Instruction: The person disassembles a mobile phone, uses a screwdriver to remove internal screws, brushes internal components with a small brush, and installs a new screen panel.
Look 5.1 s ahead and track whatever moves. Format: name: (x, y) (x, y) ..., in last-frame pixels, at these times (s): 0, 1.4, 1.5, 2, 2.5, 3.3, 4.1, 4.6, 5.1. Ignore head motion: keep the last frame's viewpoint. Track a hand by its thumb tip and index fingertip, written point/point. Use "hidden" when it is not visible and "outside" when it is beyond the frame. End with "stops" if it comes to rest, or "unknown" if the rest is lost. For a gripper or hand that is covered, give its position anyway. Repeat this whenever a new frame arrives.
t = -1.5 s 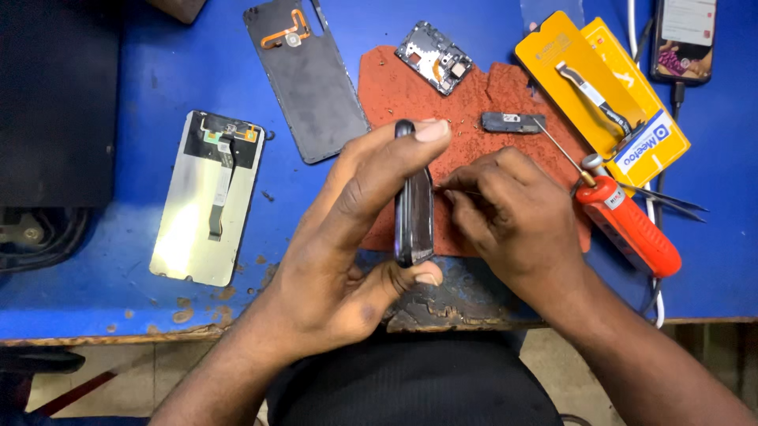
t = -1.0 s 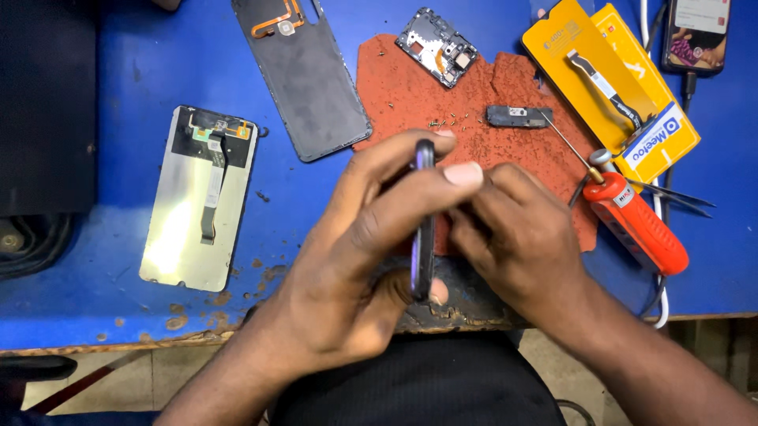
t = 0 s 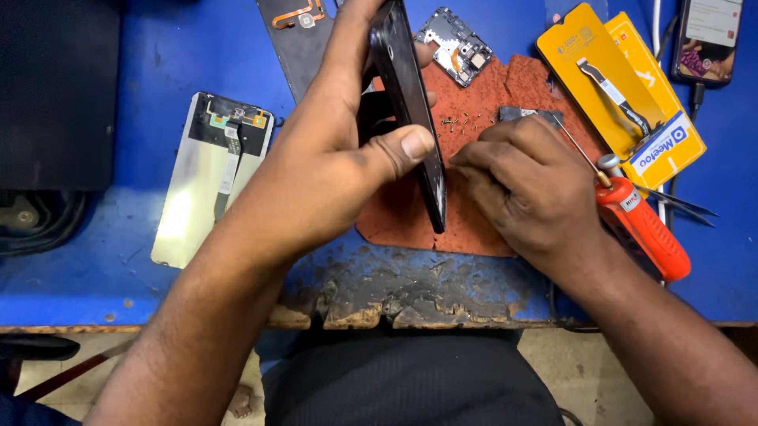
black phone frame: (410, 109) (426, 174) (425, 171) (443, 212) (431, 215) stops
thin metal scraper blade: (451, 164) (453, 183) (454, 188) hidden hidden hidden hidden hidden hidden
left hand: (426, 141)/outside (449, 247)/(436, 103) (453, 244)/(429, 103) (416, 254)/(465, 153) (405, 261)/(463, 158) (401, 266)/(472, 161) (413, 260)/(468, 167) (417, 260)/(469, 165) (426, 258)/(455, 170)
right hand: (460, 172)/(465, 156) (465, 194)/(465, 173) (465, 200)/(463, 179) (467, 212)/(468, 190) (469, 198)/(474, 181) (471, 201)/(476, 186) (467, 216)/(475, 202) (461, 242)/(462, 218) (469, 219)/(476, 205)

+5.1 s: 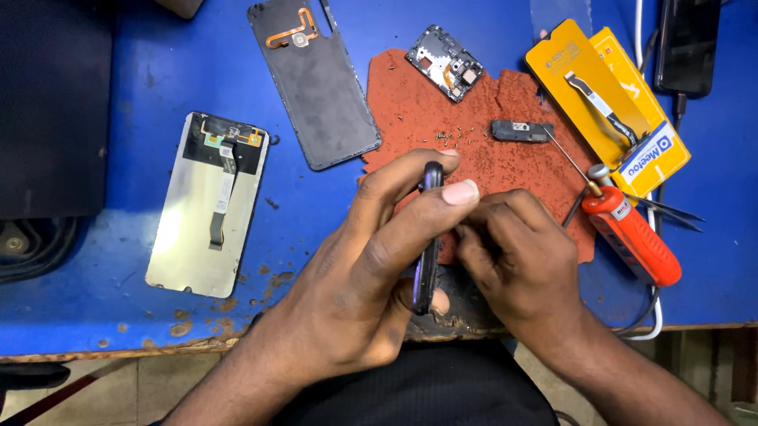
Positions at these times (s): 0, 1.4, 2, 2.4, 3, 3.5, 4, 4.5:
black phone frame: (426, 245) (418, 217) (428, 245) (422, 248) (418, 259) (422, 242) (425, 241) (424, 248)
thin metal scraper blade: hidden (458, 210) (469, 218) (450, 199) (449, 193) (450, 202) (442, 233) (442, 214)
left hand: (422, 279)/(450, 200) (437, 258)/(425, 183) (452, 318)/(471, 315) (424, 299)/(448, 305) (449, 325)/(428, 313) (448, 317)/(426, 266) (428, 324)/(421, 338) (425, 319)/(424, 338)
right hand: (462, 234)/(469, 220) (469, 221)/(466, 204) (480, 229)/(477, 213) (464, 210)/(461, 192) (457, 207)/(454, 186) (457, 220)/(454, 196) (454, 244)/(450, 228) (453, 222)/(450, 205)

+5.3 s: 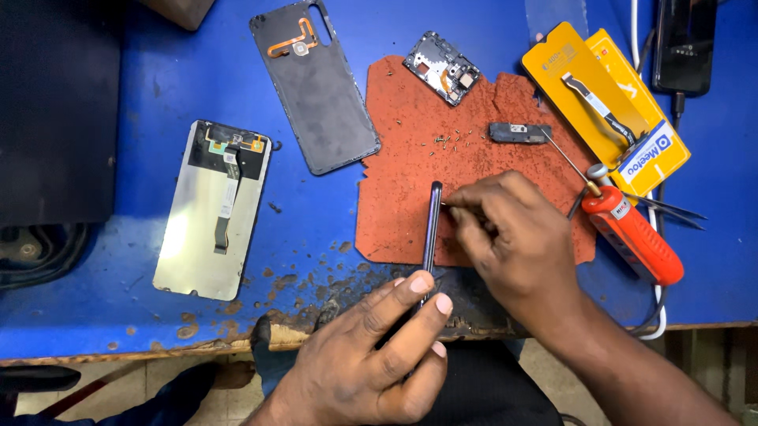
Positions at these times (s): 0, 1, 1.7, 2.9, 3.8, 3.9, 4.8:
black phone frame: (429, 258) (427, 256) (420, 251) (308, 232) (253, 253) (251, 257) (285, 274)
thin metal scraper blade: (448, 205) (446, 219) (444, 271) (508, 249) stops
red electric glue remover tool: (631, 233) (631, 233) (631, 233) (498, 328) (449, 332) (444, 331) (407, 329)
left hand: (434, 334)/(433, 349) (428, 327)/(432, 344) (420, 333)/(425, 335) (78, 248)/(222, 111) (16, 389)/(104, 175) (11, 403)/(103, 179) (113, 403)/(182, 198)
right hand: (458, 212)/(459, 198) (462, 229)/(459, 213) (464, 281)/(465, 267) (467, 343)/(482, 289) (428, 338)/(436, 296) (422, 338)/(433, 295) (384, 346)/(396, 285)

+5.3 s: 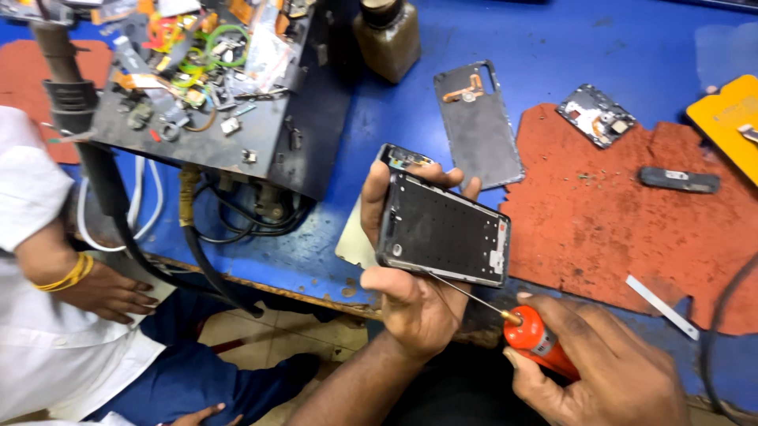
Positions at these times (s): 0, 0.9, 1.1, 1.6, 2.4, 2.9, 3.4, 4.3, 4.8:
black phone frame: (445, 231) (450, 225) (452, 201) (440, 190) (429, 195) (447, 199) (546, 255) (565, 235) (624, 251)
thin metal scraper blade: (662, 306) (662, 306) (662, 306) (662, 306) (662, 306) (662, 306) (662, 306) (713, 319) outside
red electric glue remover tool: (539, 340) (554, 363) (555, 365) (547, 366) (549, 369) (550, 369) outside outside outside
left hand: (365, 289)/(383, 175) (490, 294)/(387, 208) (497, 269)/(390, 221) (494, 243)/(392, 243) (485, 249)/(379, 242) (500, 260)/(394, 235) (553, 313)/(492, 194) (567, 284)/(515, 172) (597, 299)/(590, 177)
right hand: (512, 354)/(532, 295) (537, 378)/(544, 317) (529, 372)/(545, 320) (521, 384)/(527, 324) (525, 382)/(534, 326) (521, 390)/(528, 327) outside (689, 310)/(709, 306) outside

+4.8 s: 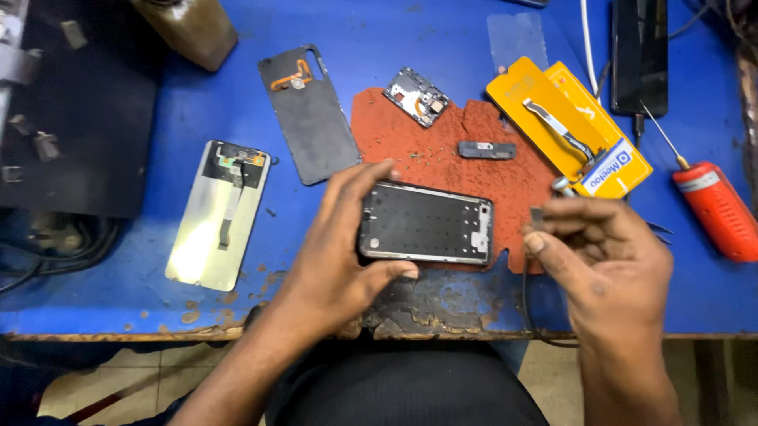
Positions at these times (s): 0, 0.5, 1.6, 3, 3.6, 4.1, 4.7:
black phone frame: (426, 226) (418, 236) (401, 214) (401, 209) (400, 211) (400, 213) (387, 225)
thin metal scraper blade: (538, 220) (484, 234) (376, 246) (374, 251) (371, 260) (372, 263) (388, 222)
left hand: (414, 273)/(387, 159) (405, 274)/(387, 191) (363, 267)/(338, 178) (359, 265)/(340, 174) (360, 265)/(340, 177) stops
right hand: (538, 240)/(560, 213) (481, 247)/(485, 221) (378, 252)/(379, 236) (379, 259)/(376, 240) (381, 261)/(377, 245) (384, 265)/(377, 246) (402, 229)/(393, 208)

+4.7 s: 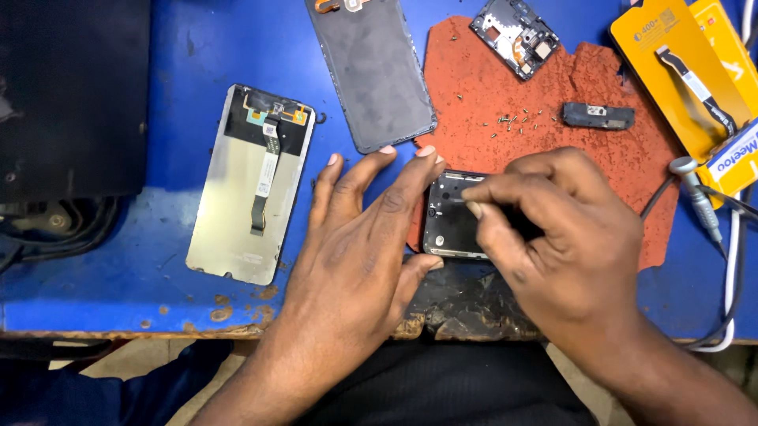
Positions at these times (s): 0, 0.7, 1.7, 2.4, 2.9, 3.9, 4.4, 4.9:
black phone frame: (480, 219) (459, 211) (485, 209) (485, 212) (500, 199) (488, 209) stops
thin metal scraper blade: (463, 201) (446, 190) (441, 208) (443, 209) (437, 235) (447, 190) (452, 180) (447, 185)
left hand: (434, 263)/(426, 154) (436, 260)/(422, 153) (429, 261)/(426, 156) (432, 261)/(427, 153) (429, 260)/(425, 152) (425, 260)/(454, 216) (425, 265)/(453, 228) (422, 268)/(452, 226)
right hand: (485, 216)/(481, 189) (464, 201)/(462, 180) (460, 221)/(455, 200) (459, 220)/(459, 201) (451, 243)/(451, 224) (463, 197)/(464, 180) (457, 186)/(471, 178) (462, 193)/(470, 184)

